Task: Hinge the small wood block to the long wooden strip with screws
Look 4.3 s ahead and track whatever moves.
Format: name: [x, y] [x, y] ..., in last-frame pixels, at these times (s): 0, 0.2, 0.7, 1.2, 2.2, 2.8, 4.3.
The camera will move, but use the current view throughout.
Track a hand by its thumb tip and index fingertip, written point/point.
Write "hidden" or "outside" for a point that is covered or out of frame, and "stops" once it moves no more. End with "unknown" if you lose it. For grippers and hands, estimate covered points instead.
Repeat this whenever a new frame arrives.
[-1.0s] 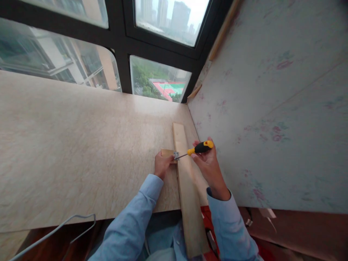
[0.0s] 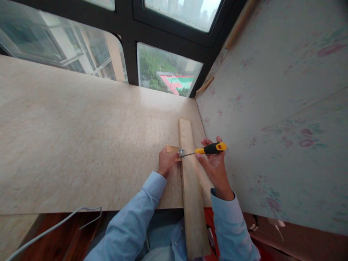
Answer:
yellow and black screwdriver: [206, 150] [204, 151] [201, 141] [201, 144] [200, 147] [201, 150] [208, 155]
right hand: [198, 154]/[217, 137] [199, 154]/[212, 136] [199, 146]/[207, 131] [194, 151]/[209, 132] [198, 150]/[206, 134] [199, 154]/[211, 134] [203, 141]/[206, 144]

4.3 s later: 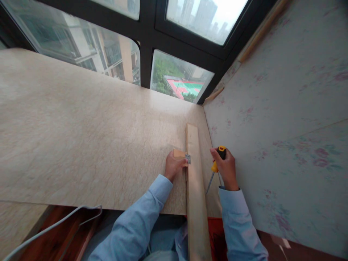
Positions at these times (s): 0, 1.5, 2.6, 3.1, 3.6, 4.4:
yellow and black screwdriver: [217, 163] hidden [207, 168] stops
small square wood block: hidden [193, 161] [183, 159] [178, 159] [180, 158] [174, 158]
small metal hinge: hidden hidden [189, 159] [189, 159] [189, 159] [180, 158]

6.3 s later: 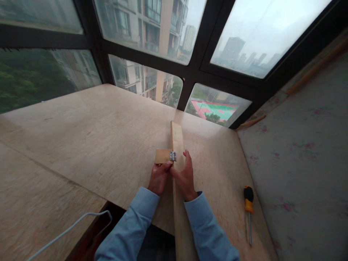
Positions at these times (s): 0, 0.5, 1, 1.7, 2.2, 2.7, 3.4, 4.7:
small square wood block: [163, 157] [152, 154] [143, 149] [142, 150] [140, 149] stops
long wooden strip: [181, 185] [170, 184] [158, 181] [154, 182] stops
small metal hinge: [173, 156] [164, 153] [154, 150] [151, 150] [148, 152] stops
left hand: [170, 162]/[167, 153] [166, 158]/[164, 154] [157, 155]/[154, 152] [154, 155]/[152, 153] [151, 155]/[150, 153] [141, 156]/[142, 156] [143, 154]/[141, 153] [146, 157]/[144, 156]
right hand: [171, 165]/[185, 151] [163, 163]/[175, 147] [151, 163]/[166, 147] [147, 169]/[162, 152] [146, 168]/[161, 153] [148, 169]/[161, 153] [201, 194]/[199, 183] [152, 163]/[149, 158]

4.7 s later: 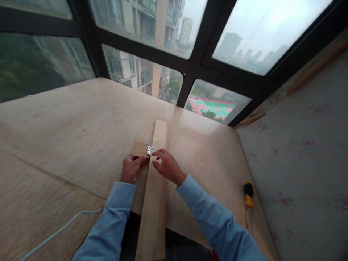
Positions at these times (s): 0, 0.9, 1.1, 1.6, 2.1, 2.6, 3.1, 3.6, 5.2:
right hand: [154, 162]/[150, 156] [148, 154]/[149, 155] [148, 154]/[148, 156] [146, 155]/[148, 156] [147, 154]/[150, 155] [147, 154]/[150, 154] [148, 153]/[148, 153] [148, 154]/[149, 156] [158, 139]/[158, 142]

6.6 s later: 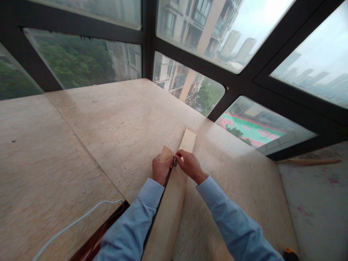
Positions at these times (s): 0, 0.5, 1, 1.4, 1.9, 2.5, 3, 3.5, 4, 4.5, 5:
small square wood block: [167, 154] [167, 155] [167, 155] [167, 156] [163, 157] [141, 155] [134, 157] [130, 161] stops
small metal screws: hidden hidden hidden [188, 150] hidden hidden hidden hidden hidden hidden [151, 145]
left hand: [173, 158]/[170, 157] [173, 158]/[169, 157] [173, 158]/[169, 156] [172, 159]/[169, 157] [166, 159]/[164, 157] [146, 154]/[142, 152] [139, 159]/[127, 154] [136, 171]/[122, 162] [149, 183]/[155, 178] stops
right hand: [175, 157]/[175, 158] [177, 155]/[175, 157] [178, 155]/[177, 155] [190, 148]/[191, 151] [184, 156]/[186, 160] [183, 160]/[183, 160] [183, 161]/[183, 160] [181, 162]/[180, 158] [149, 146]/[152, 149] [147, 145]/[148, 144] [169, 146]/[166, 145]

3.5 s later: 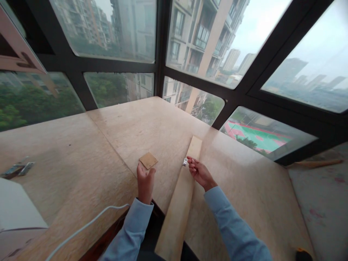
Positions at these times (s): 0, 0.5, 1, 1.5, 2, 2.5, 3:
left hand: [154, 167]/[143, 160] [164, 177]/[168, 173] [166, 178]/[170, 175] [166, 178]/[170, 175] [179, 166]/[179, 161] [185, 165]/[186, 157] [186, 165]/[186, 158]
right hand: [189, 161]/[188, 158] [162, 149]/[165, 152] [161, 149]/[161, 148] [179, 149]/[177, 148] [185, 159]/[185, 160] [187, 160]/[186, 160] [190, 156]/[191, 157]

